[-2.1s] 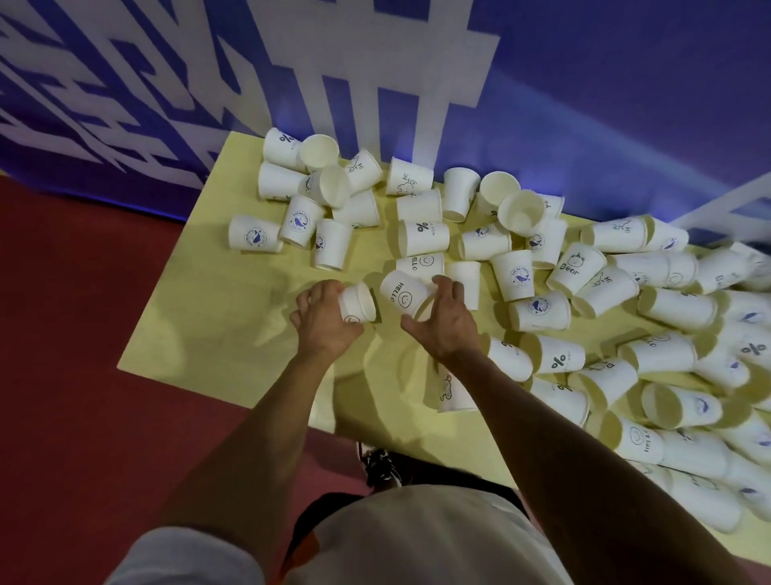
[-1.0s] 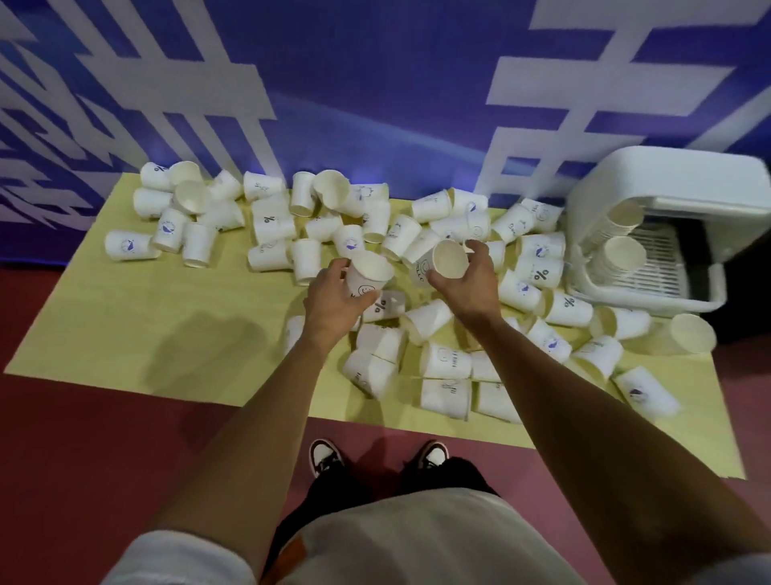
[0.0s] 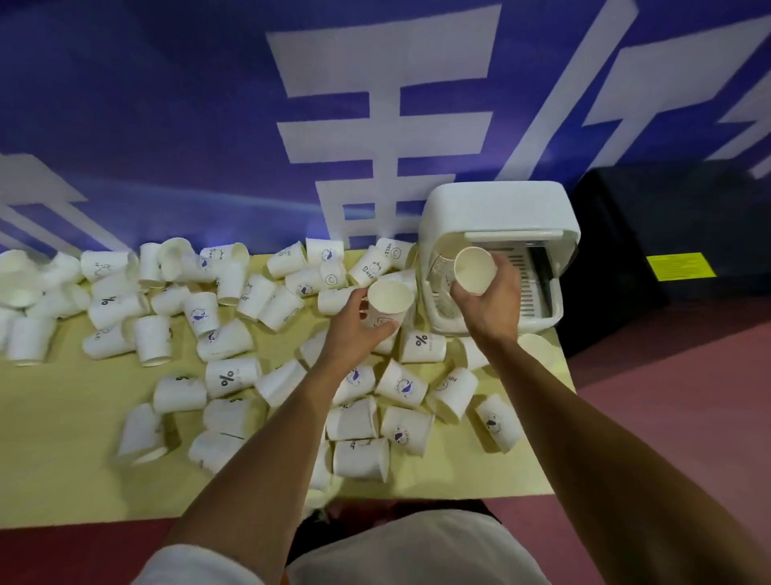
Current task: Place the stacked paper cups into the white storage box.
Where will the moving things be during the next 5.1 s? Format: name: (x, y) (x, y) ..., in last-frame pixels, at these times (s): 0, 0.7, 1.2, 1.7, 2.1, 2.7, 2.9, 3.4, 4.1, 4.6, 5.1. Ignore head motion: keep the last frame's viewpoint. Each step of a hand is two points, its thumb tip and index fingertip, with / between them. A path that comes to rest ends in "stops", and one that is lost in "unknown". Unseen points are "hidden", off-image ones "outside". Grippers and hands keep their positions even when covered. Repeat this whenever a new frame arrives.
white HELLO smiley paper cup: (472, 273) (461, 280) (459, 281) (457, 282) hidden hidden hidden hidden hidden hidden hidden
white smiley paper cup: (388, 304) (415, 295) (434, 287) (475, 265) (465, 284) (456, 285) stops
left hand: (398, 324)/(373, 291) (424, 308)/(403, 282) (440, 302)/(423, 273) (431, 308)/(418, 285) (422, 312)/(411, 291) (413, 308)/(402, 289) (408, 308)/(395, 289) (296, 339)/(284, 321) (61, 384)/(48, 366) outside outside
right hand: (453, 282)/(488, 256) (448, 285)/(467, 274) (427, 282)/(449, 268) (460, 266)/(492, 249) (450, 287)/(478, 267) (445, 294)/(475, 267) (443, 289)/(461, 266) (322, 334)/(335, 307) (101, 365)/(120, 330) (4, 371)/(29, 340) outside/(25, 335)

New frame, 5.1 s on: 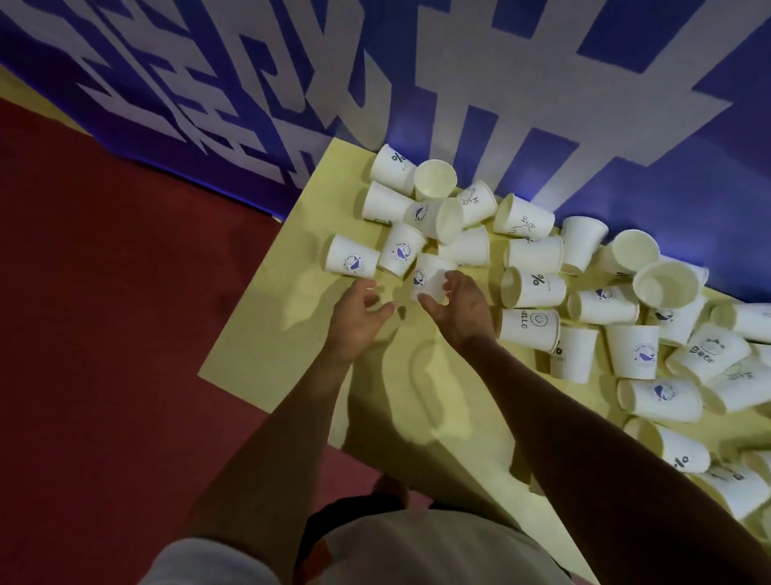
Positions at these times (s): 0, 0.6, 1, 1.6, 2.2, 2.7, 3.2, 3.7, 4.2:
white paper cup with black print: (430, 277) (428, 277) (436, 287) (524, 348) outside outside outside outside hidden
white paper cup with blue whale logo: (351, 258) (348, 253) (347, 270) (455, 343) (696, 451) outside outside outside outside
left hand: (396, 307)/(378, 291) (352, 237)/(335, 274) (354, 262)/(329, 283) (467, 359)/(438, 340) (728, 489)/(673, 437) outside outside outside outside
right hand: (420, 299)/(446, 282) (416, 273)/(446, 285) (422, 290)/(454, 294) (512, 374)/(546, 347) outside outside outside outside outside

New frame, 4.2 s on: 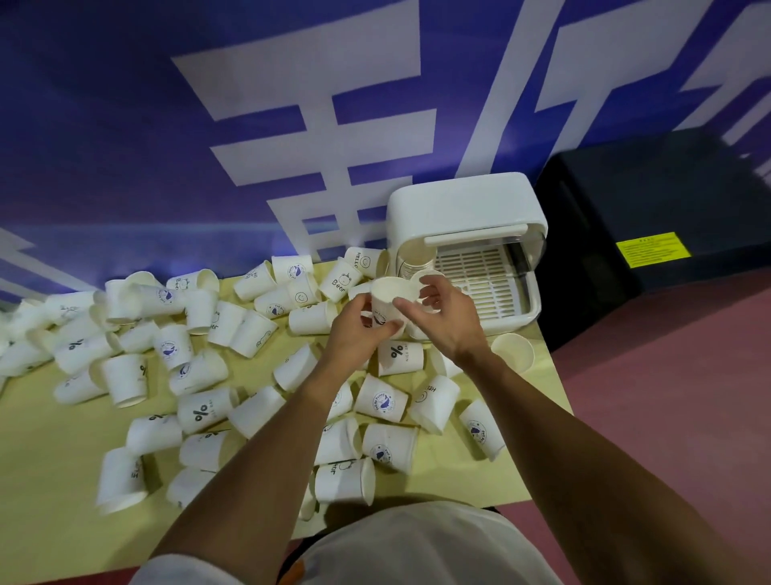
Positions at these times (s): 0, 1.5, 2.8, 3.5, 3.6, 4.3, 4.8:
white paper cup with blue whale logo: (393, 300) (425, 286) hidden hidden hidden hidden hidden
left hand: (402, 319)/(383, 296) (379, 319)/(359, 299) (24, 472)/(8, 457) outside outside outside outside
right hand: (398, 299)/(419, 282) (420, 296)/(440, 274) (41, 443)/(69, 402) outside outside outside outside

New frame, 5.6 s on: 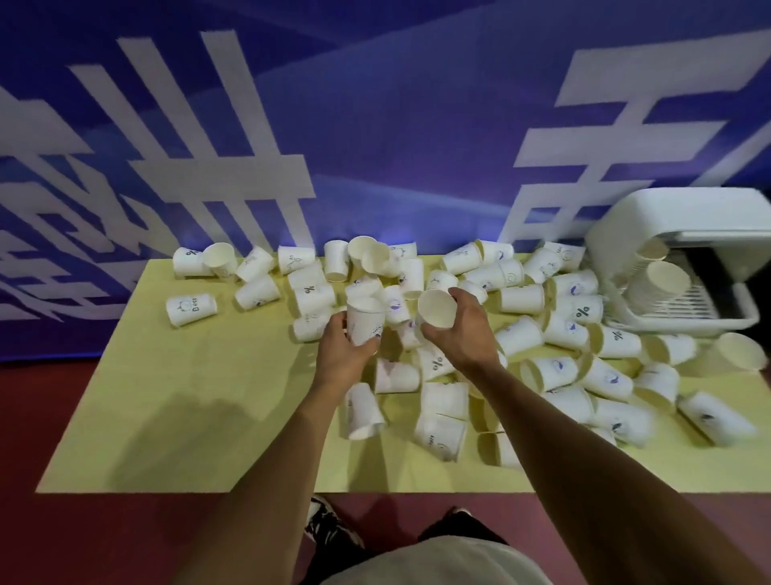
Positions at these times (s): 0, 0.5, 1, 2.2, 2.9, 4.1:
white paper cup with blue whale logo: (436, 310) (564, 316) (685, 265) (671, 276) stops
white paper cup with blue whale logo: (365, 320) (485, 304) (605, 282) (663, 294) (734, 301) (686, 293)
left hand: (380, 338)/(354, 316) (498, 325)/(473, 295) (621, 306)/(590, 277) (678, 312)/(643, 292) (673, 315)/(639, 289) (634, 311)/(616, 293)
right hand: (420, 323)/(450, 292) (549, 324)/(583, 298) (680, 276)/(706, 250) (693, 285)/(690, 279) (742, 289)/(744, 287) (685, 307)/(700, 284)

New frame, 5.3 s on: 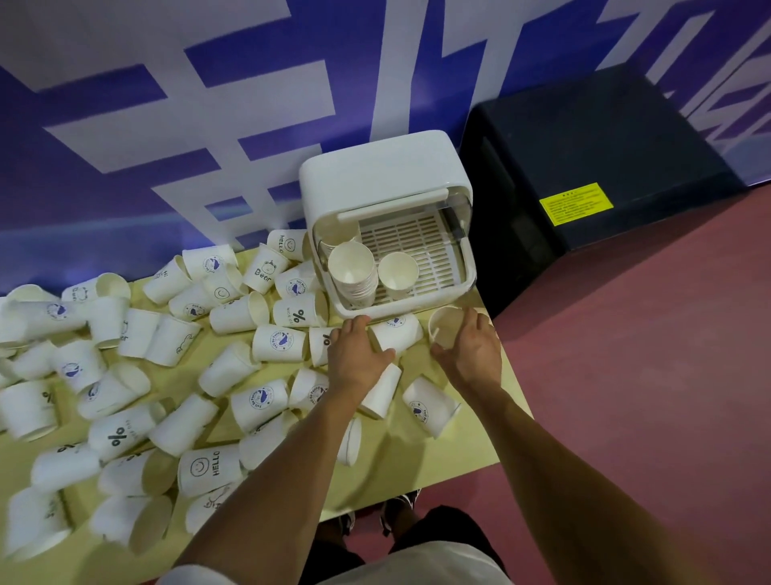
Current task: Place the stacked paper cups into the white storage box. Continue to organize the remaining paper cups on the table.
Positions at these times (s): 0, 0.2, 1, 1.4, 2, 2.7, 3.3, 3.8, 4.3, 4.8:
white paper cup: (447, 328) (445, 322) (438, 289) (417, 264) (394, 266) (387, 270) (387, 270) hidden hidden hidden
white paper cup with blue whale logo: (396, 333) (396, 333) (399, 335) (392, 328) (368, 330) (366, 322) (414, 263) (398, 258) (395, 267) (390, 273)
left hand: (393, 349)/(366, 319) (393, 349)/(367, 320) (390, 350)/(372, 322) (392, 343)/(372, 312) (374, 326)/(355, 304) (365, 309)/(348, 304) (338, 308)/(329, 305) (337, 304)/(327, 296) (301, 320)/(291, 312) (168, 380)/(162, 367)
right hand: (433, 348)/(462, 319) (427, 336)/(462, 310) (423, 302)/(461, 265) (403, 284)/(434, 241) (392, 286)/(414, 247) (363, 350)/(372, 300) (394, 282)/(421, 251) (382, 276)/(407, 243) (359, 297)/(383, 262) (209, 375)/(235, 328)

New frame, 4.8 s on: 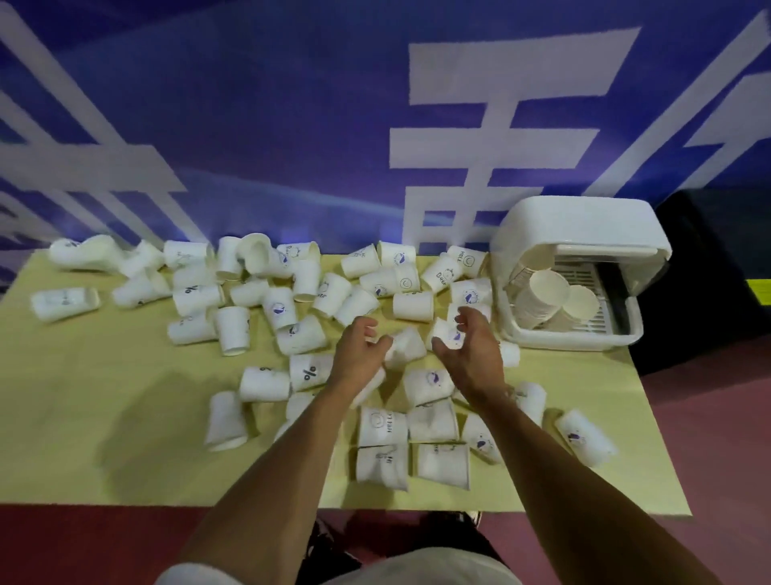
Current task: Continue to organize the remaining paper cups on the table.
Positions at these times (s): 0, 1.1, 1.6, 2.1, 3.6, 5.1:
white Deer paper cup: (64, 303) (64, 303) (64, 303) (74, 301) (193, 315) (540, 330)
white paper cup: (100, 253) (100, 253) (100, 253) (99, 251) (261, 297) (601, 293)
left hand: (388, 336)/(378, 325) (101, 332)/(96, 328) (56, 302)/(62, 318) (50, 285)/(47, 321) (198, 322)/(176, 302) (557, 344)/(535, 310)
right hand: (433, 341)/(459, 310) (130, 315)/(156, 283) (84, 285)/(108, 258) (76, 266)/(104, 233) (234, 312)/(272, 280) (596, 306)/(630, 278)

